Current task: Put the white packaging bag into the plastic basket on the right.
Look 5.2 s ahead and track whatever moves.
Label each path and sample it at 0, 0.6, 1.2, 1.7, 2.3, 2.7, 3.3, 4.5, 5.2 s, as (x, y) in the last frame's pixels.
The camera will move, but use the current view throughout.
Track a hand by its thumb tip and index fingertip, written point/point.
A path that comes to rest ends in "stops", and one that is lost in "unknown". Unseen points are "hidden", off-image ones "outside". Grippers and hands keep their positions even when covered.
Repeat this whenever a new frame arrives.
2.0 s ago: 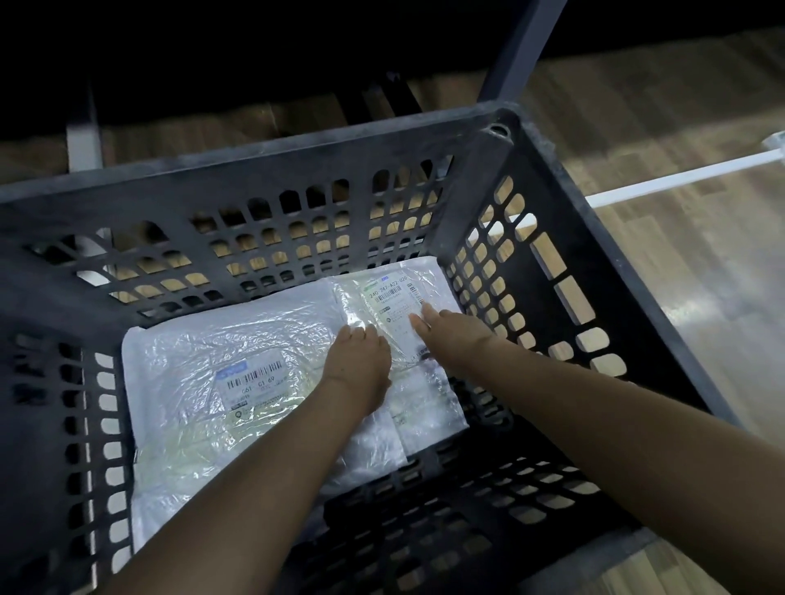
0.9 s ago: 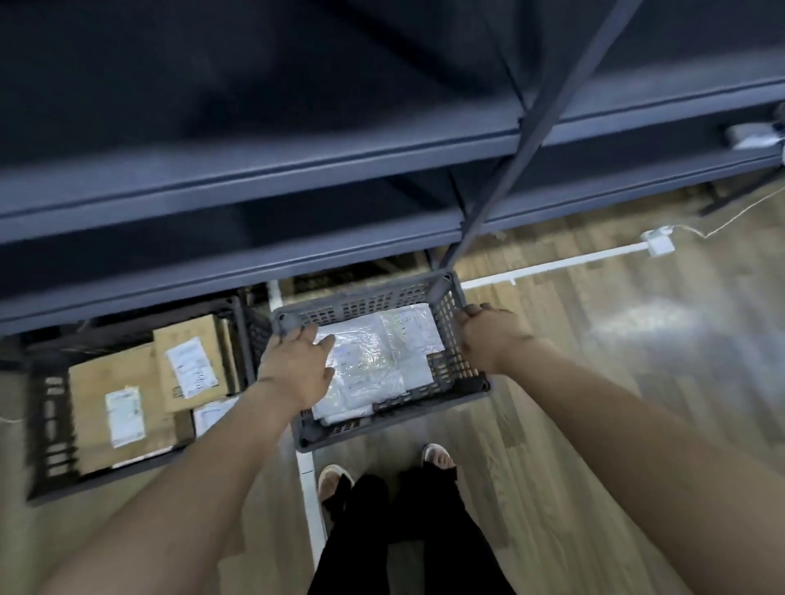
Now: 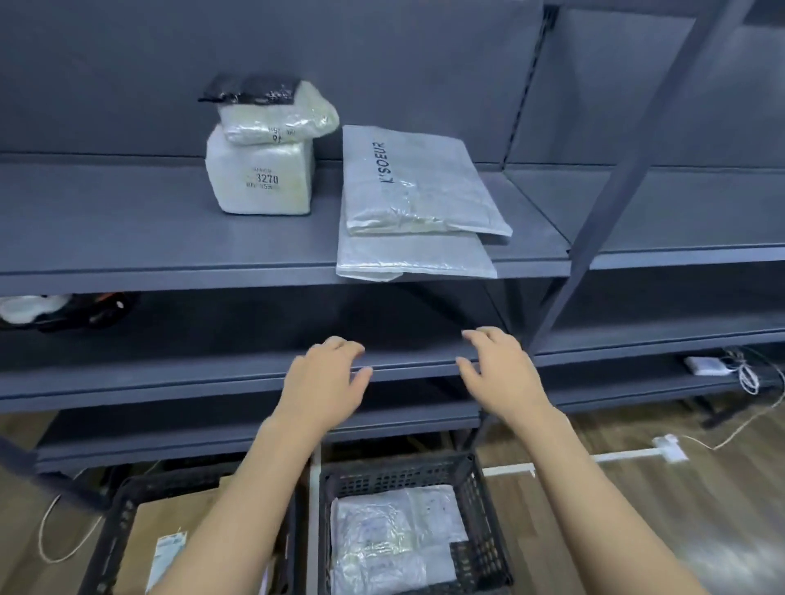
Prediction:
large white K'SOEUR packaging bag: (415, 180) (428, 170) (430, 177) (482, 207) (482, 347) (470, 410) (505, 438) (542, 425) (561, 432)
left hand: (370, 361)/(364, 338) (379, 187)/(353, 172) (391, 196)/(358, 169) (422, 278)/(367, 210) (414, 425)/(395, 387) (373, 443)/(401, 411) (413, 503)/(449, 447) (445, 490)/(478, 418) (431, 461)/(466, 433)
right hand: (459, 352)/(463, 324) (481, 210)/(492, 204) (473, 203)/(481, 191) (529, 282)/(558, 235) (532, 436)/(586, 380) (533, 416)/(625, 347) (547, 480)/(516, 428) (598, 460)/(557, 403) (599, 441)/(606, 347)

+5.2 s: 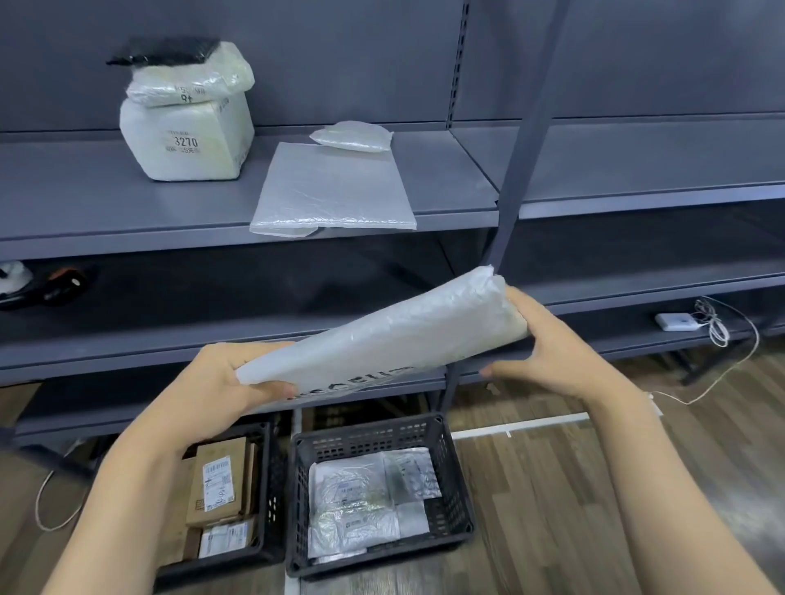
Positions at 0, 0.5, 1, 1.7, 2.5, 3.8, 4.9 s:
large white K'SOEUR packaging bag: (386, 345) (389, 349) (413, 344) (393, 261) (396, 222) (398, 269) (360, 343)
left hand: (298, 389)/(320, 359) (291, 374)/(320, 339) (358, 339)/(325, 318) (350, 338)/(308, 268) (342, 344)/(289, 258) (316, 317)/(302, 302) (313, 419)/(264, 368)
right hand: (475, 369)/(483, 279) (465, 360)/(472, 344) (524, 378)/(505, 347) (498, 368)/(536, 317) (487, 333)/(523, 302) (466, 310)/(529, 248) (400, 425)/(460, 339)

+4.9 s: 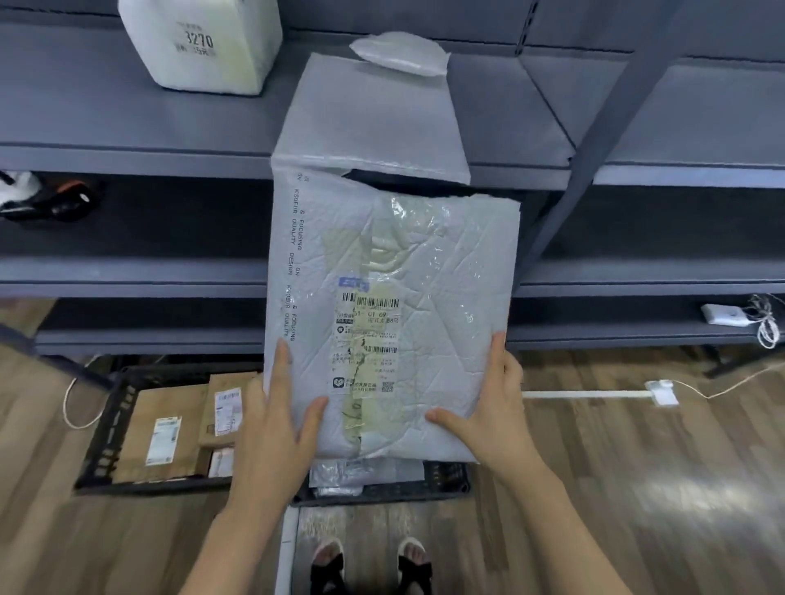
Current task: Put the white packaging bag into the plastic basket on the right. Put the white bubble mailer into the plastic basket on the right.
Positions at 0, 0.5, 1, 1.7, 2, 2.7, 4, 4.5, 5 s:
large white K'SOEUR packaging bag: (389, 319) (356, 429) (352, 433) (351, 447) (351, 450) (356, 448) (358, 450) (358, 453) (355, 446)
left hand: (329, 399)/(278, 336) (328, 473)/(296, 435) (330, 457)/(310, 428) (332, 470)/(316, 441) (320, 477)/(317, 442) (340, 468)/(337, 419) (362, 473)/(367, 442) (352, 452)/(352, 414) (351, 454)/(349, 416)
right hand: (422, 412)/(505, 329) (384, 473)/(417, 415) (372, 463)/(396, 422) (372, 476)/(388, 433) (370, 474)/(388, 433) (366, 460)/(364, 416) (378, 479)/(375, 437) (380, 449)/(378, 411) (382, 450)/(382, 410)

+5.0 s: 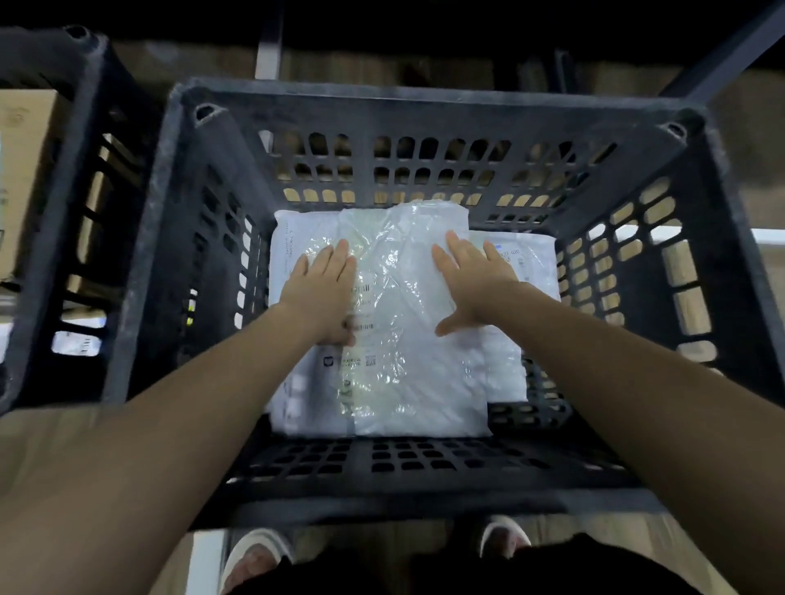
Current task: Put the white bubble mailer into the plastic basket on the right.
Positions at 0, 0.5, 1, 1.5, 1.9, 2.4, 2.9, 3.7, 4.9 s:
right hand: (436, 333)/(436, 239) outside unknown

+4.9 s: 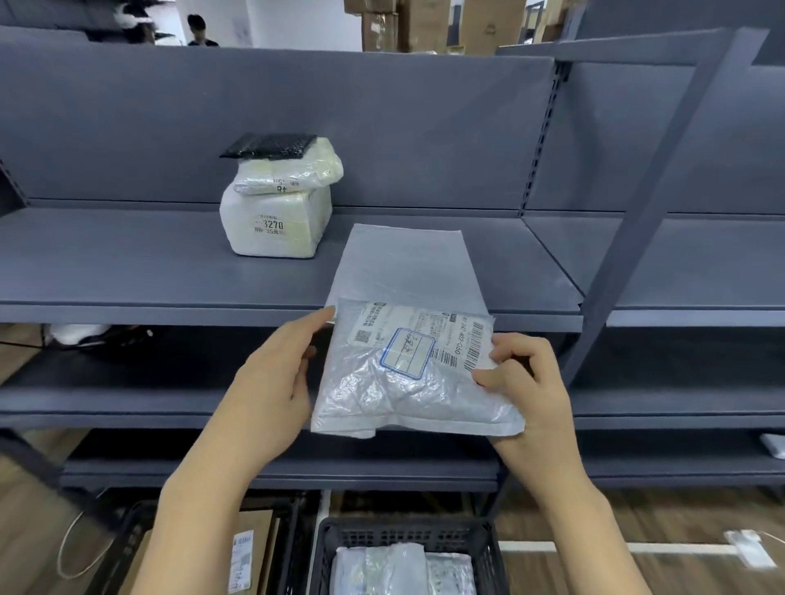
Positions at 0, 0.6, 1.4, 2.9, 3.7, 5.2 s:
small white bubble mailer: (415, 369) (383, 358) (394, 299) (386, 500) outside outside
left hand: (307, 362)/(340, 306) (296, 364)/(321, 333) (307, 363)/(347, 296) (376, 594)/(376, 530) outside outside
right hand: (476, 379)/(473, 364) (441, 381)/(445, 319) (417, 385)/(440, 279) (415, 567)/(421, 500) outside outside

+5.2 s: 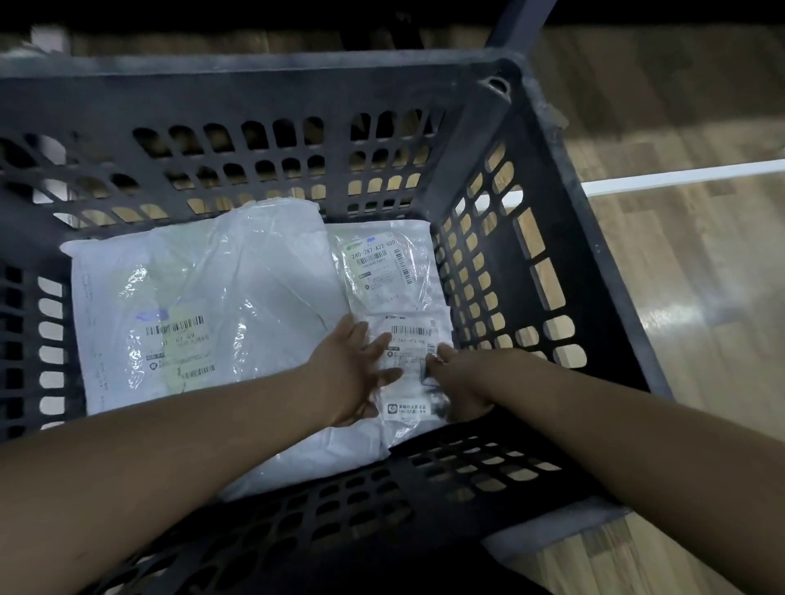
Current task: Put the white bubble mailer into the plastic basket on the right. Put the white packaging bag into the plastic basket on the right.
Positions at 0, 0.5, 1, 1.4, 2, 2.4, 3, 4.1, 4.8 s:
small white bubble mailer: (408, 372) (415, 377) (409, 379) (481, 386) stops
left hand: (387, 394)/(406, 350) (371, 401)/(406, 360) (364, 402)/(398, 363) (281, 459)/(317, 361) unknown
right hand: (452, 407)/(427, 349) (435, 384)/(423, 311) (456, 403)/(428, 346) (493, 398)/(460, 357) unknown

